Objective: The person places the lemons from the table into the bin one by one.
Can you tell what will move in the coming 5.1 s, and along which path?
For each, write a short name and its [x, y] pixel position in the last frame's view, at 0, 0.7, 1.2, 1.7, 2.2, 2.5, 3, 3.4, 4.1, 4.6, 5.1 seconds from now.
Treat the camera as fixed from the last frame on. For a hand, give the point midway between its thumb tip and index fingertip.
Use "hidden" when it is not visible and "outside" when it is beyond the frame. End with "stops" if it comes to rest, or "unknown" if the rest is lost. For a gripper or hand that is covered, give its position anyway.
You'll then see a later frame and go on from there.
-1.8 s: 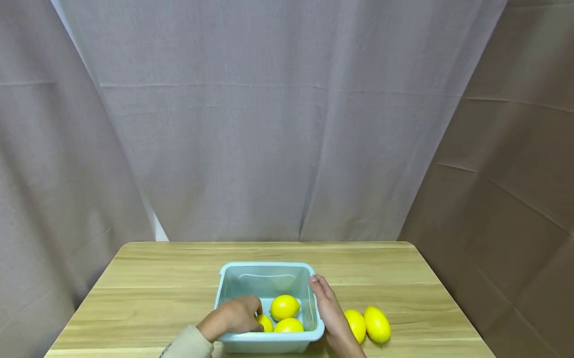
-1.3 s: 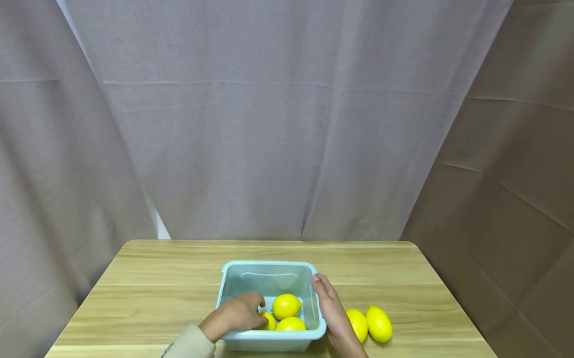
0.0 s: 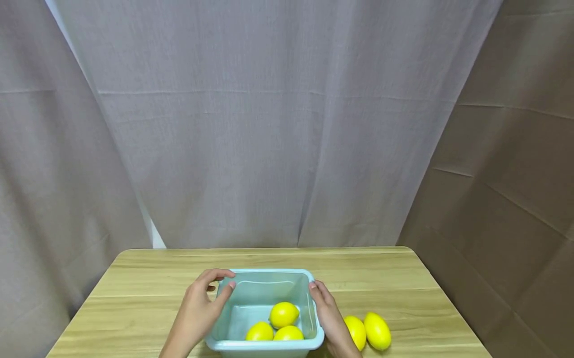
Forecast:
left hand: [246, 280] [233, 270] [234, 270] stops
right hand: [320, 279] [319, 278] [319, 278] [319, 278] [321, 278] [319, 278] [320, 277] [326, 280] [330, 299] [327, 308] [321, 315]

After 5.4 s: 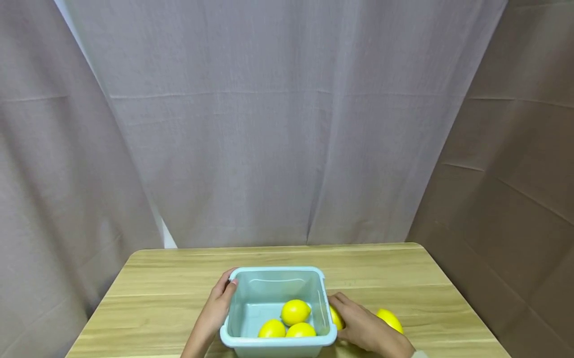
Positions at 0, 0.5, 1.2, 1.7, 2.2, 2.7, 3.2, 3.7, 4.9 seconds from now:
yellow lemon: [337, 316] [336, 317] [336, 316] [336, 316] [336, 316] [339, 307] [343, 295] [345, 286] [314, 282]
right hand: [331, 315] [330, 314] [331, 316] [333, 315] [334, 316] [341, 304] [346, 292] [347, 282] [318, 280]

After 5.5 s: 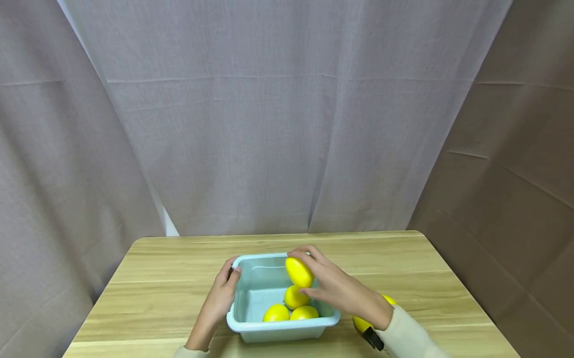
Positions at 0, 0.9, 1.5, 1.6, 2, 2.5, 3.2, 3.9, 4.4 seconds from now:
yellow lemon: [300, 272] [288, 276] [278, 282] [277, 284] [275, 289] [274, 291] stops
right hand: [304, 271] [293, 276] [284, 282] [282, 284] [280, 289] [280, 293] [283, 295] [286, 294] [303, 289]

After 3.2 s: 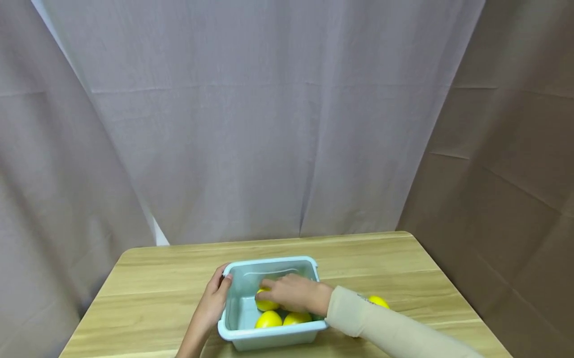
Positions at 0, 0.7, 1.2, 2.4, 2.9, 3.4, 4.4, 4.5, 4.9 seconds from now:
right hand: [275, 299] [278, 299] [293, 293] [338, 281] [346, 297] [355, 314] [359, 321] stops

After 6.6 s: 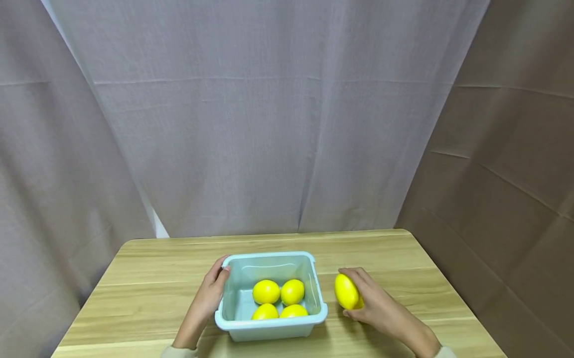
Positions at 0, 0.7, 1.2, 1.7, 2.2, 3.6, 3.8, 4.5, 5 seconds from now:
yellow lemon: [346, 291] [339, 286] [333, 285] [321, 279] [306, 276] [271, 273] [265, 271] [251, 286] [247, 300]
right hand: [350, 289] [343, 284] [335, 284] [324, 280] [310, 277] [276, 272] [271, 272] [257, 287] [253, 301]

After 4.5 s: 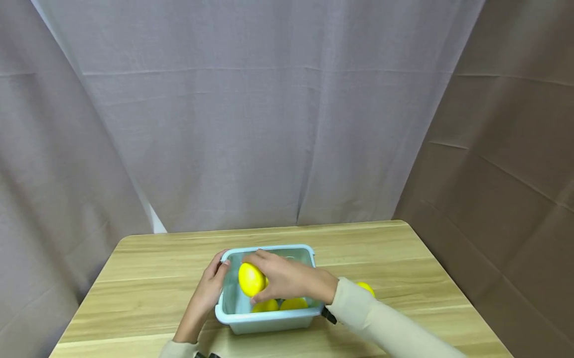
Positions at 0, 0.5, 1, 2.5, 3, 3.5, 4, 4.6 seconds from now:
yellow lemon: [251, 279] [247, 294] [240, 297] stops
right hand: [256, 281] [253, 294] [247, 297] [250, 300] [250, 299] [255, 294] [275, 277] [314, 267]

